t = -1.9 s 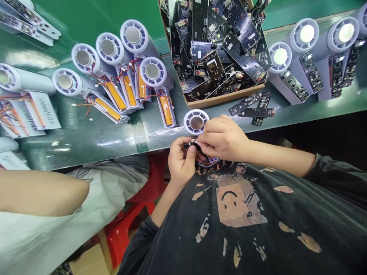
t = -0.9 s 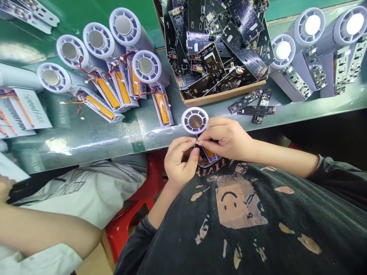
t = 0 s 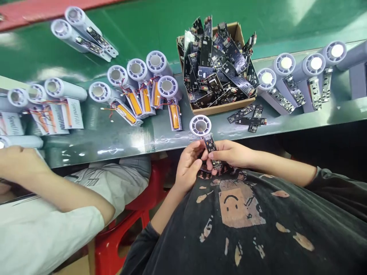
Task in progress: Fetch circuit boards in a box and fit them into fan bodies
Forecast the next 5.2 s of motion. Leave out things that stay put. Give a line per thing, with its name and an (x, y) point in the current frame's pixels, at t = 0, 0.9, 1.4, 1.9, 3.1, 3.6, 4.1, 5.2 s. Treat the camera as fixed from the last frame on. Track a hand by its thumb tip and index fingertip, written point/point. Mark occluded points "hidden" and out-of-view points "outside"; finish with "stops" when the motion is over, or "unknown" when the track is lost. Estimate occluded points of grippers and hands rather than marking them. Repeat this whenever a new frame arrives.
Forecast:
lavender fan body with orange battery: (202, 136) (202, 126) (198, 129) (198, 129) (200, 130) (199, 132) (199, 132) (206, 126)
black circuit board: (212, 150) (216, 136) (212, 142) (209, 145) (213, 144) (213, 144) (214, 143) (218, 132)
left hand: (197, 159)/(198, 141) (213, 133)/(205, 122) (198, 134)/(203, 128) (194, 138)/(200, 132) (199, 138)/(203, 135) (196, 138)/(198, 136) (195, 135)/(193, 121) (205, 130)/(208, 131)
right hand: (206, 155)/(203, 158) (211, 137)/(210, 141) (208, 144)/(211, 149) (203, 149)/(208, 150) (206, 141)/(213, 145) (205, 141)/(209, 145) (203, 139)/(208, 143) (221, 135)/(211, 133)

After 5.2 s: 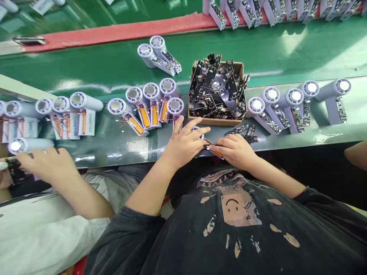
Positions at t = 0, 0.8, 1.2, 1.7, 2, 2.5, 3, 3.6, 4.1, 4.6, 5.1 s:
lavender fan body with orange battery: (204, 141) (201, 140) (201, 140) (201, 139) (201, 140) (202, 139) (201, 139) (204, 138) (205, 138) (219, 137) (252, 136)
black circuit board: (215, 147) (214, 143) (213, 142) (211, 142) (211, 142) (211, 141) (209, 141) (215, 141) (215, 141) (229, 142) hidden
left hand: (204, 144)/(206, 145) (199, 151)/(208, 142) (198, 148)/(203, 132) (198, 143)/(202, 130) (198, 143)/(200, 130) (198, 144)/(200, 130) (204, 142)/(205, 133) (205, 142)/(205, 138) (206, 143)/(206, 137) (204, 156)/(192, 132) (244, 142)/(227, 123)
right hand: (217, 149)/(208, 147) (217, 146)/(210, 139) (216, 145)/(209, 139) (212, 145)/(206, 140) (214, 144)/(207, 139) (211, 143)/(206, 140) (211, 143)/(207, 137) (227, 146)/(224, 141) (225, 147)/(222, 137) (227, 149)/(225, 141) (258, 164)/(243, 140)

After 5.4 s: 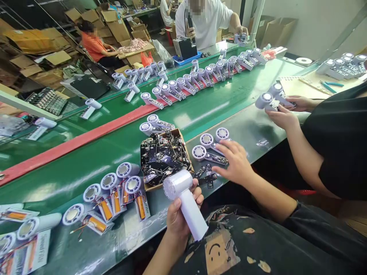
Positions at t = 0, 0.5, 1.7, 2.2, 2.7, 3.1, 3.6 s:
lavender fan body with orange battery: (185, 199) (196, 181) (214, 141) (208, 140) stops
lavender fan body with fitted board: (208, 155) (217, 137) (228, 122) stops
lavender fan body with fitted board: (214, 144) (223, 129) (236, 117) stops
lavender fan body with fitted board: (227, 139) (236, 130) (247, 120) stops
lavender fan body with orange battery: (138, 194) (138, 194) (138, 194) (138, 194) (150, 195) stops
black circuit board: (205, 180) (205, 180) (205, 180) (197, 176) (200, 172) (173, 227) (156, 201)
left hand: (180, 197)/(190, 181) (201, 182)/(200, 169) (171, 210)/(173, 195) (153, 209)/(133, 199) (161, 228)/(159, 211) (161, 237)/(161, 232) (145, 215)/(143, 209)
right hand: (210, 173)/(210, 154) (221, 142)/(221, 129) (222, 149)/(221, 141) (193, 192)/(187, 192) (199, 178)/(197, 179) (166, 236)/(163, 232) (154, 203)/(152, 206)

